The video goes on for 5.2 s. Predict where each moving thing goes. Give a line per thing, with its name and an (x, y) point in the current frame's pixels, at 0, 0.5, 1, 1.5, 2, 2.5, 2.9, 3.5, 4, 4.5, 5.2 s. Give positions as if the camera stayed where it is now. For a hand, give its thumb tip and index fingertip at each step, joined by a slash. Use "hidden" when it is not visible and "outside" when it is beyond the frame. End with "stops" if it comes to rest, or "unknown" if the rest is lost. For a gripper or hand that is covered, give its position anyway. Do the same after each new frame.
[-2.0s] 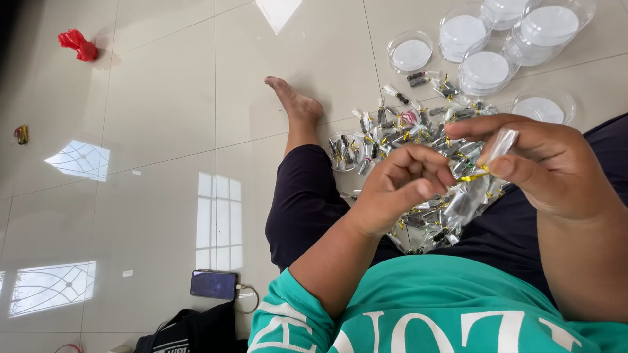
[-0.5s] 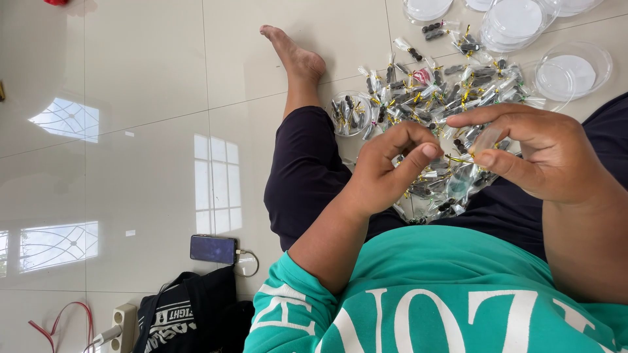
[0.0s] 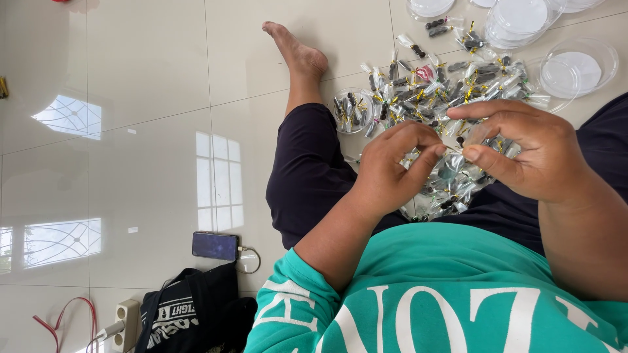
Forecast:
small clear packet with gold twist tie: (462, 150) (459, 148) (449, 140) (449, 146) (436, 141) (403, 126) (358, 129) (351, 117) hidden hidden hidden
left hand: (440, 144)/(437, 151) (454, 162)/(451, 152) (446, 150)/(447, 137) (442, 151)/(446, 145) (430, 145)/(433, 140) (400, 130)/(400, 127) (356, 127)/(359, 125) (350, 126)/(347, 122) (392, 156)/(388, 147) (392, 164)/(388, 153) (413, 159)/(421, 160)
right hand: (467, 146)/(465, 146) (461, 148)/(459, 145) (456, 142)/(458, 135) (450, 149)/(453, 151) (456, 150)/(458, 147) (466, 147)/(467, 144) (464, 144)/(466, 144) (470, 127)/(470, 129) (476, 139)/(473, 137) (452, 165)/(451, 145) (424, 156)/(423, 156)

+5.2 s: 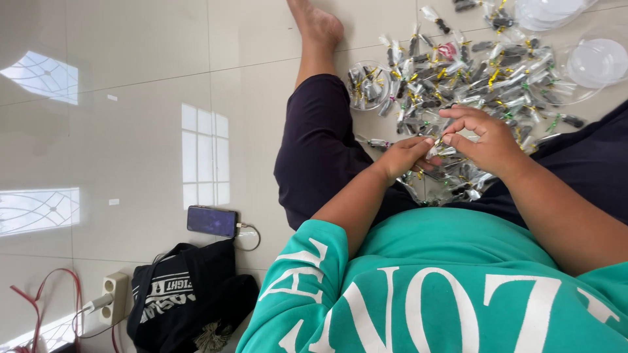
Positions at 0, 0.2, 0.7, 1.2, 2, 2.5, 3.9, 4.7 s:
small clear packet with gold twist tie: (436, 146) (428, 143) (422, 136) (421, 129) (427, 135) (431, 132) (421, 132) (422, 129)
left hand: (432, 141)/(438, 143) (423, 132)/(436, 142) (420, 140)/(428, 125) (419, 139)/(420, 119) (422, 145)/(424, 130) (430, 147)/(430, 135) (429, 145)/(430, 137) (424, 138)/(422, 140)
right hand: (448, 137)/(447, 137) (437, 136)/(436, 133) (434, 131)/(431, 131) (432, 138)/(429, 128) (437, 132)/(438, 132) (428, 140)/(430, 136) (430, 136)/(429, 138) (430, 136)/(431, 138)

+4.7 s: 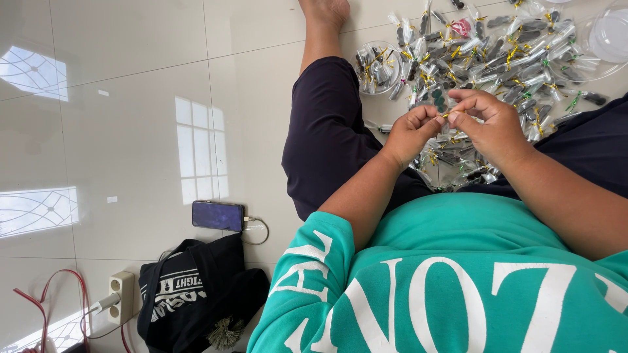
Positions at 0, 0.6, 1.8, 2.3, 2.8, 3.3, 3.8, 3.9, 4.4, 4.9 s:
small clear packet with gold twist tie: (442, 110) (444, 106) (460, 106) (454, 112) (451, 111) (453, 108) (437, 101) (437, 100) (439, 106) (447, 131)
left hand: (442, 119)/(440, 121) (438, 114)/(438, 115) (448, 125)/(446, 118) (443, 120)/(441, 125) (439, 115)/(438, 122) (443, 122)/(441, 120) (429, 111)/(429, 114) (429, 110)/(428, 112) (428, 113)/(428, 114) (449, 136)/(444, 134)
right hand: (452, 116)/(453, 119) (449, 121)/(452, 118) (455, 117)/(453, 106) (446, 123)/(446, 102) (444, 126)/(444, 105) (449, 121)/(458, 122) (447, 120)/(450, 119) (448, 119)/(450, 122) (465, 102)/(464, 93) (450, 125)/(450, 125)

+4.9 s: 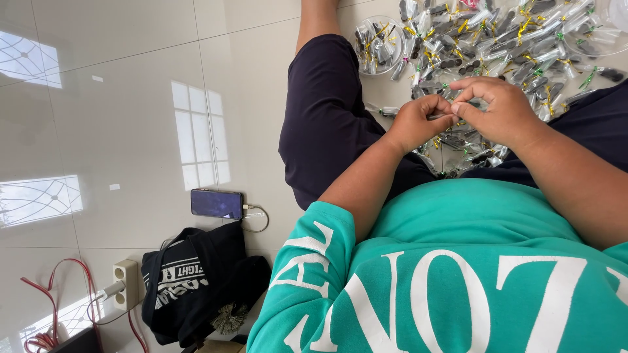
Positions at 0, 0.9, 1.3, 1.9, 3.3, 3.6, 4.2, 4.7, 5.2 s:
small clear packet with gold twist tie: (454, 114) (457, 109) (425, 81) (375, 59) hidden hidden hidden hidden hidden
small clear packet of dark green pieces with gold twist tie: hidden hidden hidden hidden hidden hidden (451, 131) (454, 116) (510, 111)
left hand: (456, 119)/(451, 117) (449, 118)/(449, 120) (418, 86)/(415, 85) (372, 58)/(358, 55) (426, 140)/(423, 127) (426, 141)/(423, 129) (448, 139)/(451, 129) (452, 124)/(450, 120) (513, 113)/(521, 103)
right hand: (458, 107)/(457, 107) (458, 111)/(464, 114) (496, 74)/(498, 77) (508, 83)/(511, 86) (461, 127)/(457, 119) (461, 133)/(462, 125) (460, 124)/(464, 126) (464, 118)/(460, 111) (519, 112)/(519, 103)

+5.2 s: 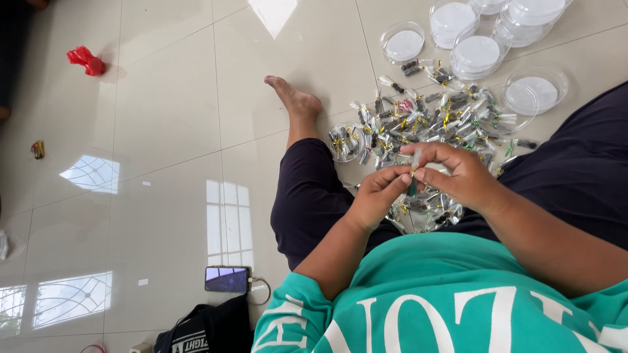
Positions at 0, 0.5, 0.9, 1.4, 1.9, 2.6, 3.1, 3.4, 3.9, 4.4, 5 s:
small clear packet of dark green pieces with gold twist tie: (413, 174) (453, 180) (462, 174) (451, 174) (446, 169) (446, 172) (450, 177) (457, 181) (448, 178) (434, 171) (448, 177)
left hand: (415, 174)/(420, 168) (447, 197)/(459, 185) (454, 186)/(469, 176) (444, 185)/(454, 172) (447, 189)/(442, 177) (448, 192)/(445, 180) (445, 192)/(458, 182) (450, 199)/(458, 187) (448, 194)/(443, 177) (433, 186)/(435, 173) (438, 190)/(451, 182)
right hand: (417, 173)/(416, 168) (459, 185)/(448, 164) (479, 177)/(470, 163) (458, 172)/(461, 167) (462, 169)/(465, 153) (458, 180)/(455, 178) (467, 170)/(462, 165) (471, 170)/(466, 165) (462, 174)/(460, 160) (445, 186)/(447, 178) (462, 168)/(464, 164)

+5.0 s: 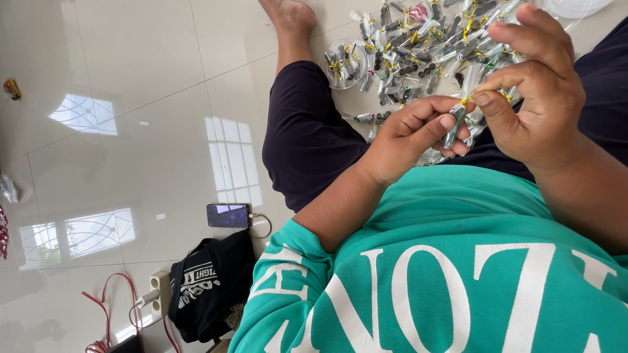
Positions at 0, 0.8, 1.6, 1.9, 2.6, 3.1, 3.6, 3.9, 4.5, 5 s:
small clear packet of dark green pieces with gold twist tie: (462, 104) (455, 107) (450, 113) (437, 100) (445, 109) (437, 105) (433, 102) (445, 107) (435, 103) (433, 99)
left hand: (448, 121)/(465, 110) (448, 130)/(455, 108) (448, 132)/(442, 107) (435, 126)/(432, 99) (441, 131)/(437, 106) (437, 123)/(431, 101) (431, 125)/(425, 101) (443, 133)/(439, 110) (433, 125)/(429, 103) (434, 119)/(426, 98)
right hand: (483, 91)/(485, 86) (475, 116)/(473, 106) (467, 116)/(473, 108) (458, 110)/(460, 101) (480, 95)/(478, 89) (456, 126)/(455, 113) (470, 100)/(477, 84) (460, 103)/(467, 83) (443, 110)/(448, 109) (449, 111)/(447, 107)

